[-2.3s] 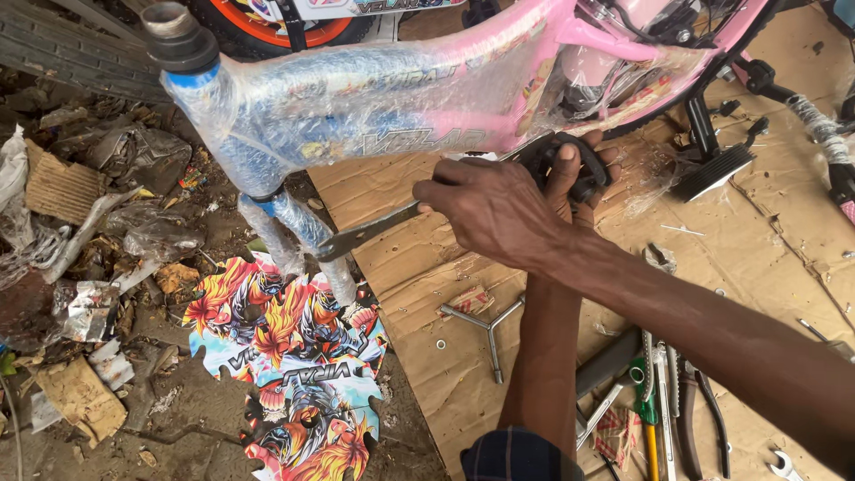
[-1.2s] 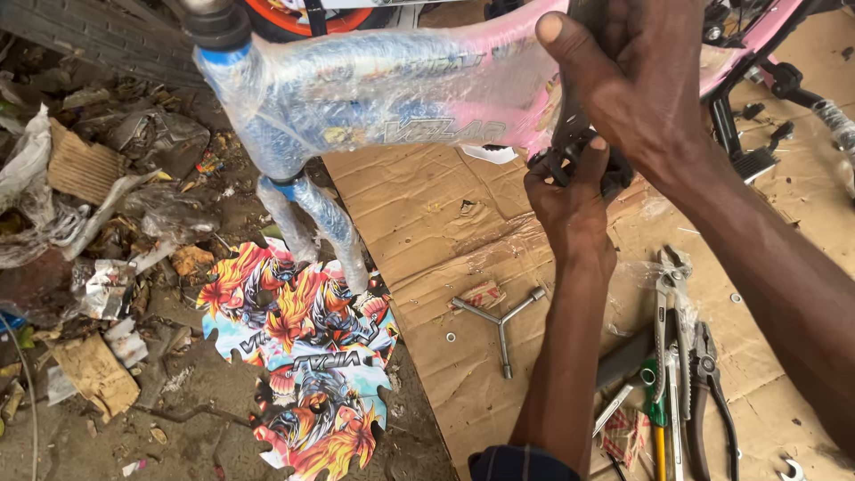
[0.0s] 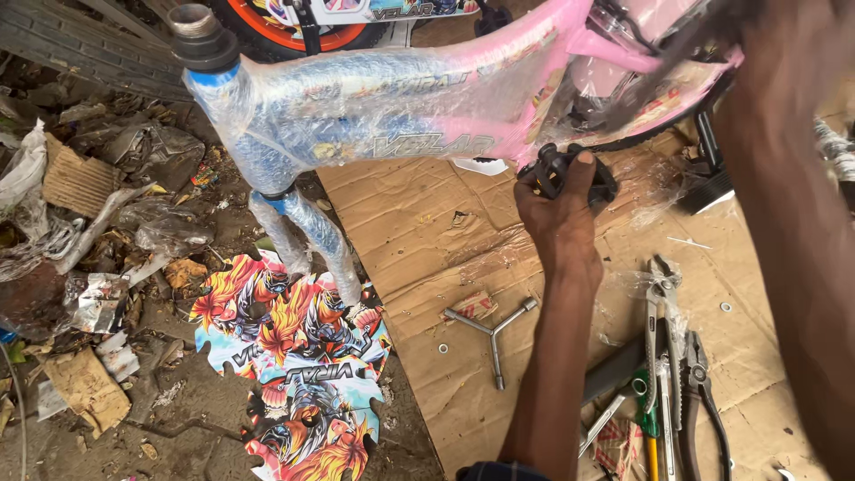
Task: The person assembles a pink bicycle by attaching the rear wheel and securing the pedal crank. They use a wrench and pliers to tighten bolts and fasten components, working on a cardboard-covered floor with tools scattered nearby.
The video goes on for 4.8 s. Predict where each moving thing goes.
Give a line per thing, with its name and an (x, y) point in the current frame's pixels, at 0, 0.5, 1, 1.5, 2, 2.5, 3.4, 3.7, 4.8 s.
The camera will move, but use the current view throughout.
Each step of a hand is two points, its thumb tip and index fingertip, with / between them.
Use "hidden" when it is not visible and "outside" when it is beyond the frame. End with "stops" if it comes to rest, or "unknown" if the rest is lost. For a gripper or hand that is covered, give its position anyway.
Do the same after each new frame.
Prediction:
long flat metal wrench: (655, 77) (658, 195) (670, 186) (698, 73) (673, 87) (455, 229) (415, 191) (488, 231) (505, 237)
black bicycle pedal: (569, 176) (579, 176) (581, 166) (576, 168) (576, 174) (576, 173) (571, 169) (580, 175) (582, 138)
left hand: (584, 155)/(550, 164) (627, 173)/(611, 163) (670, 200)/(659, 184) (597, 170)/(585, 175) (599, 171)/(586, 174) (571, 189)/(588, 192) (548, 212)/(564, 190) (564, 194)/(574, 190) (483, 304)/(490, 301)
right hand: (776, 5)/(762, 15) (658, 219)/(652, 182) (734, 133)/(711, 142) (729, 35)/(727, 26) (683, 40)/(689, 43) (449, 234)/(444, 227) (451, 191)/(417, 173) (463, 254)/(454, 245) (486, 277)/(516, 235)

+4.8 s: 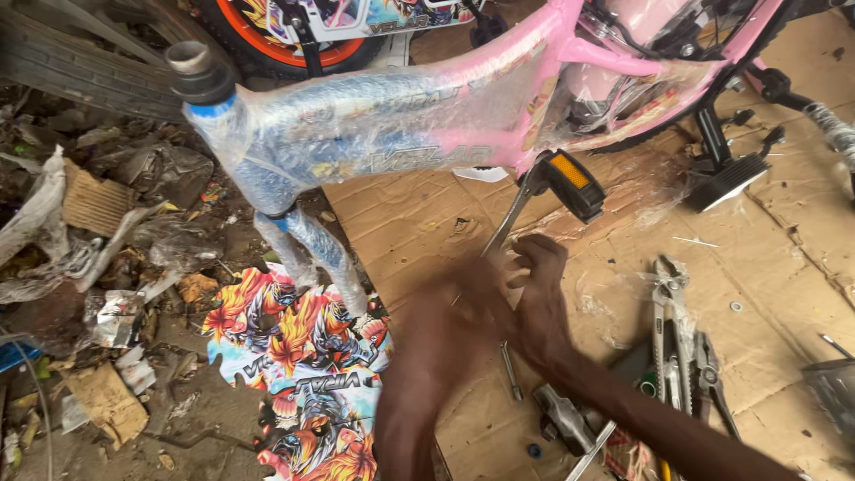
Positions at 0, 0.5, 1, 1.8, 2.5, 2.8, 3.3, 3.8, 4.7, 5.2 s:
pink and blue child's bicycle: (510, 100) (492, 70) (488, 60) (514, 76) (521, 75) (518, 76) (510, 49) (500, 51) (525, 57) (521, 64)
long flat metal wrench: (496, 240) (499, 210) (630, 173) (615, 52) (429, 147) (486, 218) (515, 196) (504, 203) (656, 61) (657, 98)
left hand: (471, 307)/(478, 304) outside outside outside outside outside outside/(226, 6) outside outside outside
right hand: (477, 280)/(507, 238) (476, 261)/(492, 241) (626, 186)/(622, 177) (639, 13)/outside (433, 179)/(423, 156) (451, 260)/(446, 249) (484, 279)/(499, 256) (490, 258)/(495, 239) (737, 26)/(723, 28) (699, 80)/(699, 72)

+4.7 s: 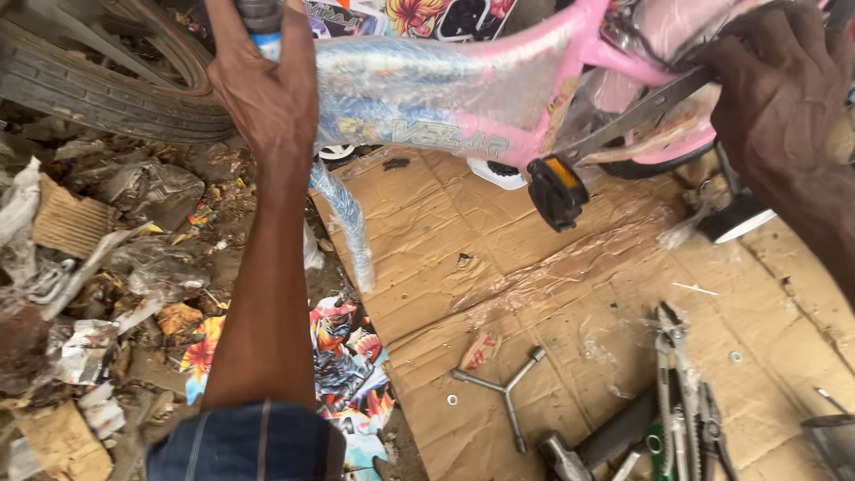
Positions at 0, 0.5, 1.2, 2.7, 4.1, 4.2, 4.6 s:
pink and blue child's bicycle: (528, 96) (515, 105) (511, 105) (517, 98) (521, 96) stops
long flat metal wrench: (655, 104) (651, 135) (654, 120) (427, 182) (550, 84) (557, 79) (642, 127)
left hand: (289, 6)/outside (302, 19)/(274, 20) (304, 19)/(285, 59) (309, 18)/(282, 12) (319, 21)/(292, 40) (317, 19)/(290, 33) (316, 16)/(288, 29)
right hand: (728, 76)/(715, 77) (690, 119)/(690, 111) (638, 161)/(631, 135) (467, 174)/(435, 170) (550, 80)/(540, 76) (558, 73)/(547, 71) (655, 103)/(650, 108)

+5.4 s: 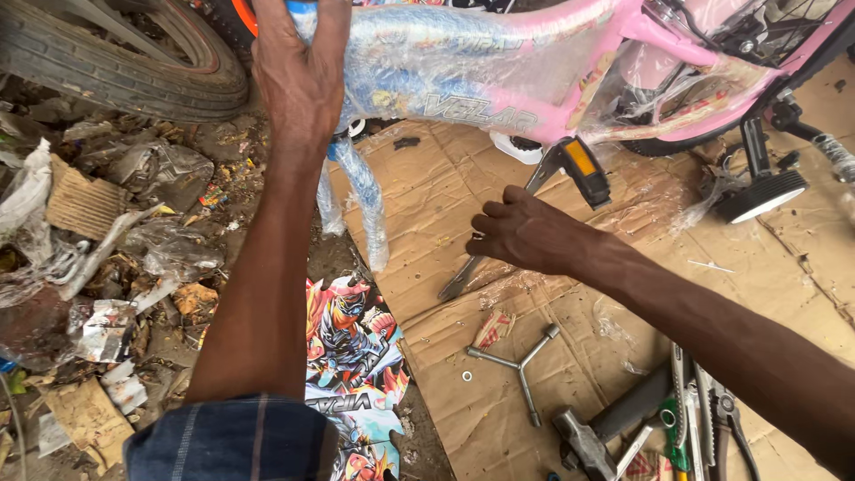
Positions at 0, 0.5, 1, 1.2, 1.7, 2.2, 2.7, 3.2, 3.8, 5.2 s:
pink and blue child's bicycle: (558, 73) (564, 57) (573, 53) (564, 54) (572, 39) (587, 60) (591, 59) (580, 65) (583, 71) (561, 78)
long flat metal wrench: (505, 224) (503, 201) (552, 207) (549, 209) (660, 180) (672, 51) outside outside outside (464, 102)
left hand: outside outside outside outside outside outside outside outside outside (477, 124)/(457, 112)
right hand: (490, 249)/(468, 242) (503, 232)/(533, 201) (551, 233)/(534, 221) (553, 224)/(539, 204) (644, 191)/(645, 174) (650, 87)/(618, 72) (654, 90)/(647, 46) (733, 72)/(774, 66) (730, 90)/(760, 86) (720, 94)/(761, 91)

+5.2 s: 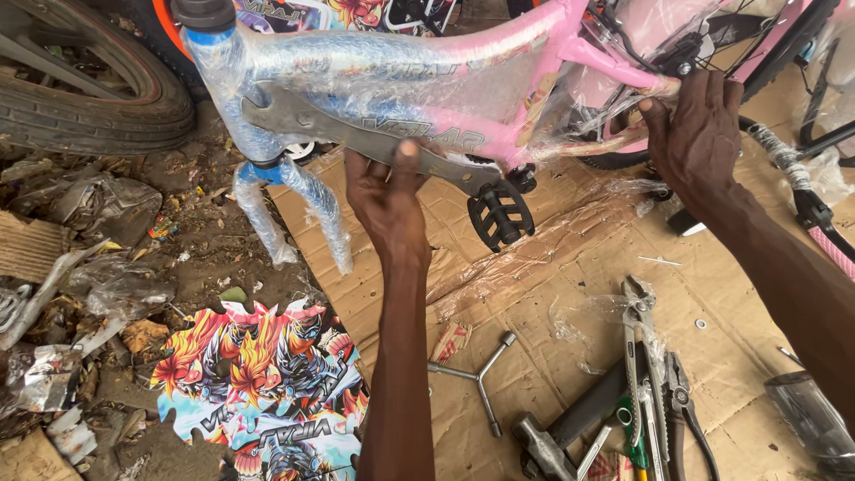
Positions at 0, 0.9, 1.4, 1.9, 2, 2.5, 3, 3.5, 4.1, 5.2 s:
long flat metal wrench: (374, 142) (395, 190) (428, 135) (381, 191) (375, 203) (388, 247) (377, 255) (377, 242) (372, 219) (363, 217)
yellow screwdriver with green handle: (637, 457) (637, 457) (654, 458) (711, 473) (746, 430) (676, 350) (555, 377) (568, 321) (594, 287) (592, 268)
silver groove-joint pliers: (640, 341) (640, 341) (656, 333) (643, 353) stops
left hand: (414, 149)/(395, 137) (413, 170)/(391, 156) (444, 133)/(431, 121) (383, 171)/(370, 163) (376, 180)/(367, 176) (368, 225)/(369, 228) (365, 227)/(360, 224) (357, 215)/(362, 219) (358, 205)/(353, 202) (358, 183)/(352, 178)
right hand: (645, 106)/(680, 102) (618, 255)/(616, 234) (631, 438)/(648, 387) (694, 433)/(687, 404) (732, 394)/(732, 370) (705, 348)/(701, 320) (589, 362)/(570, 311) (575, 330)/(589, 303) (618, 310)/(610, 262) (618, 290)/(602, 234)

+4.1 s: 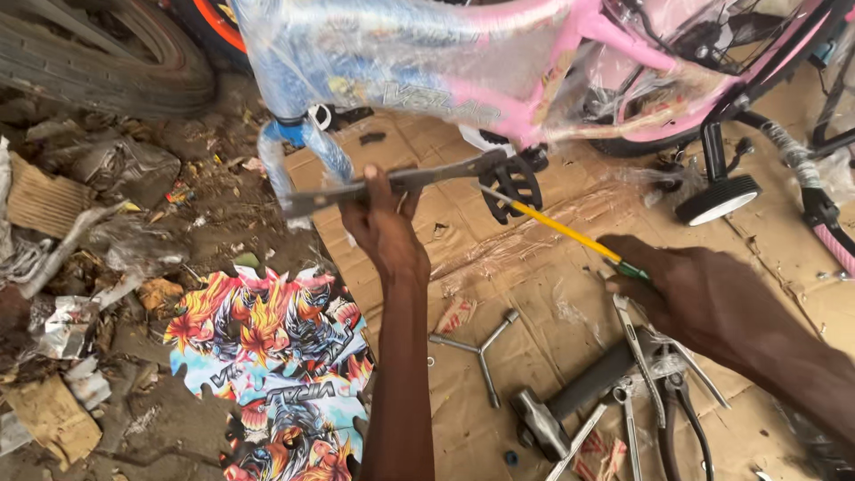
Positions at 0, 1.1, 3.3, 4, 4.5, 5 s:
pink and blue child's bicycle: (521, 67) (521, 67) hidden (526, 83) (531, 78) (543, 82)
long flat metal wrench: (394, 182) (387, 177) (384, 151) stops
yellow screwdriver with green handle: (601, 250) (602, 234) (564, 245) (502, 257) (454, 300) (534, 353)
left hand: (376, 180)/(370, 178) (377, 157)/(371, 155) unknown
right hand: (622, 288)/(617, 244) (623, 268)/(610, 216) (559, 242)/(567, 276) (491, 257)/(482, 278) (451, 304)/(446, 326) (513, 326)/(491, 302)

